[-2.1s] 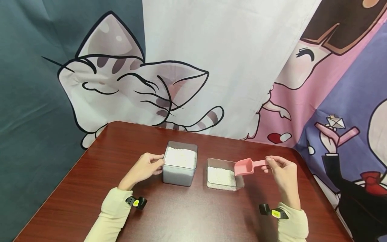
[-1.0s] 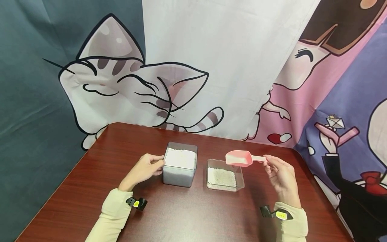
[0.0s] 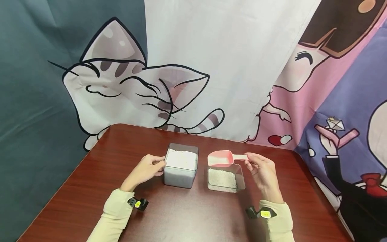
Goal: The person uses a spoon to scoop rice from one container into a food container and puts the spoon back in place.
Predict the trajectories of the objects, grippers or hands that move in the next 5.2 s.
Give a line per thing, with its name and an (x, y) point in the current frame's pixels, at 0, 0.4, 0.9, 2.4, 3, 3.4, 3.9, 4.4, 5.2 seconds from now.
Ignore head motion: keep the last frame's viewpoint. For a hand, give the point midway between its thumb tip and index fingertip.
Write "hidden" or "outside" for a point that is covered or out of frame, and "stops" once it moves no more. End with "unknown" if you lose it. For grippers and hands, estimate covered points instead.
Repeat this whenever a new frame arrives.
pink plastic scoop: (224, 158) (212, 152) (200, 149) (188, 157) (189, 158) (188, 159) (189, 158) (190, 156) (190, 155)
right hand: (248, 154) (234, 147) (215, 139) (194, 148) (200, 148) (204, 151) (209, 153) (212, 153) (213, 152)

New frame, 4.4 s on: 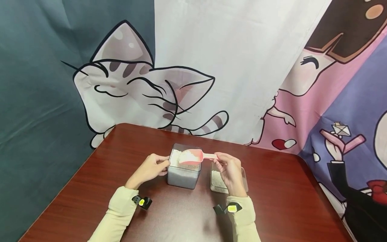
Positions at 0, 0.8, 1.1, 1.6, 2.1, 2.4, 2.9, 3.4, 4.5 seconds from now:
pink plastic scoop: (194, 157) (194, 155) (202, 154) (222, 156) (240, 160) (245, 165) (244, 169) (243, 170) (241, 168)
right hand: (216, 154) (217, 153) (225, 152) (247, 153) (265, 160) (270, 163) (268, 166) (266, 165) (260, 160)

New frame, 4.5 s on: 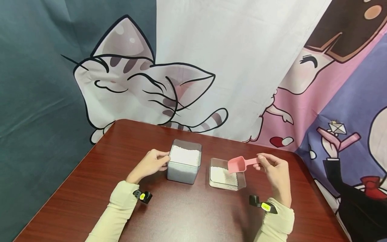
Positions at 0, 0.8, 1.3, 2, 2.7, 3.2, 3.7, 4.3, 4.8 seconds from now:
pink plastic scoop: (239, 164) (239, 159) (237, 159) (228, 152) (207, 149) (198, 148) (192, 153) (188, 155) (187, 156)
right hand: (259, 156) (262, 157) (260, 157) (251, 151) (228, 145) (214, 139) (206, 142) (198, 148) (194, 148)

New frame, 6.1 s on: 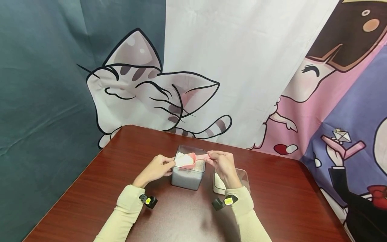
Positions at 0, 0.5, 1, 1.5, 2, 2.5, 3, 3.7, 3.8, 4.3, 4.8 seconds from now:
pink plastic scoop: (191, 159) (192, 159) (192, 160) (193, 159) (194, 159) (199, 157) (211, 155) (228, 159) (230, 160) (238, 167) (237, 169)
right hand: (208, 154) (212, 156) (213, 158) (214, 157) (215, 157) (221, 156) (234, 154) (252, 158) (254, 159) (261, 165) (259, 167)

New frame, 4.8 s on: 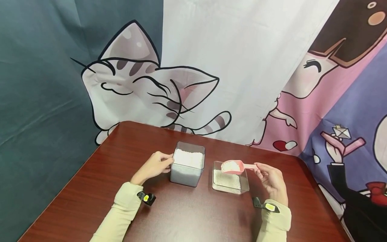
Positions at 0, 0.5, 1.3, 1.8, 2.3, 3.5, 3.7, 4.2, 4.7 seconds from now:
pink plastic scoop: (236, 167) (235, 169) (236, 169) (237, 168) (237, 168) (231, 158) (231, 158) (227, 157) (221, 152)
right hand: (258, 164) (258, 165) (258, 163) (255, 162) (254, 161) (254, 158) (254, 158) (250, 156) (243, 149)

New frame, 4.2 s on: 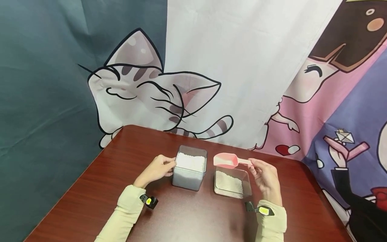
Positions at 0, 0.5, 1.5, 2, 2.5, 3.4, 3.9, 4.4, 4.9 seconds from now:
pink plastic scoop: (229, 161) (223, 155) (207, 153) (205, 153) (203, 156) (196, 161) stops
right hand: (252, 159) (245, 152) (221, 141) (212, 141) (209, 144) (202, 150) (202, 151) (204, 152) (208, 152)

